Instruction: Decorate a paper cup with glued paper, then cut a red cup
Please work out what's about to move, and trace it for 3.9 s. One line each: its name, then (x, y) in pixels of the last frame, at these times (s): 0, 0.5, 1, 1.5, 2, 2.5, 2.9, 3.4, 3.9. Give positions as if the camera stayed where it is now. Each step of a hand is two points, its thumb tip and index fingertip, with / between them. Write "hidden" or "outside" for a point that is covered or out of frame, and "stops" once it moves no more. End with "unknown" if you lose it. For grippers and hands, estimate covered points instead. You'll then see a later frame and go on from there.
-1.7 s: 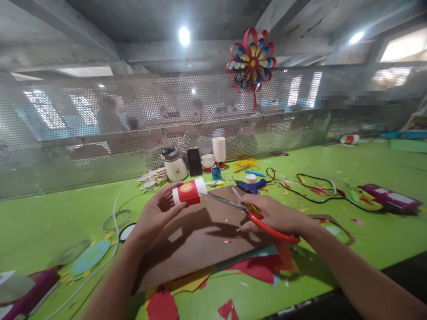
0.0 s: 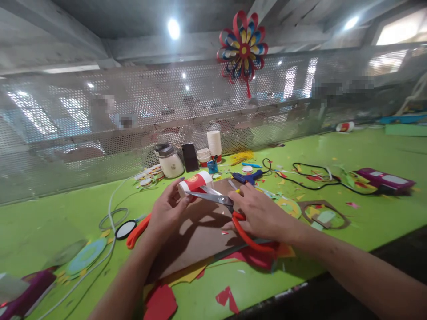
red and white paper cup: (196, 185) (195, 183) (193, 180) (189, 175) (191, 176) (190, 177) (188, 177) (190, 176) (193, 177)
left hand: (195, 195)/(192, 181) (193, 194)/(191, 186) (195, 191)/(187, 180) (191, 192)/(177, 176) (192, 192)/(179, 179) (193, 193)/(179, 182) (193, 192)/(176, 183) (188, 188)/(181, 182) (193, 194)/(180, 182)
right hand: (228, 221)/(233, 206) (234, 216)/(233, 201) (228, 224)/(232, 203) (224, 231)/(230, 211) (226, 225)/(229, 205) (228, 217)/(224, 201) (226, 216)/(223, 199) (232, 213)/(225, 200) (228, 216)/(223, 205)

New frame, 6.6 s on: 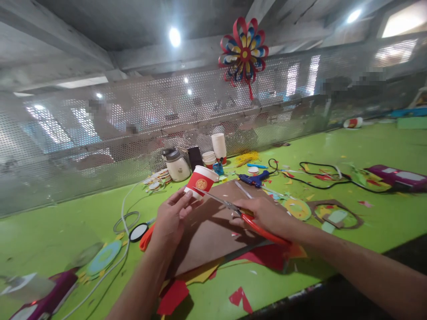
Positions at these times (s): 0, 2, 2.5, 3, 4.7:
right hand: (235, 220)/(230, 213) (230, 225)/(225, 220) unknown

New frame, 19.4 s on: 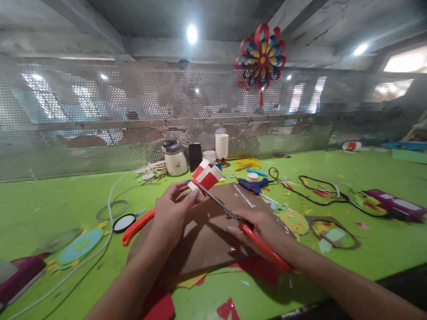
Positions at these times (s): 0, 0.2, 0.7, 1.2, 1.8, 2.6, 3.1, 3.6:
red and white paper cup: (206, 178) (206, 180) (205, 181) (208, 181) (210, 183) stops

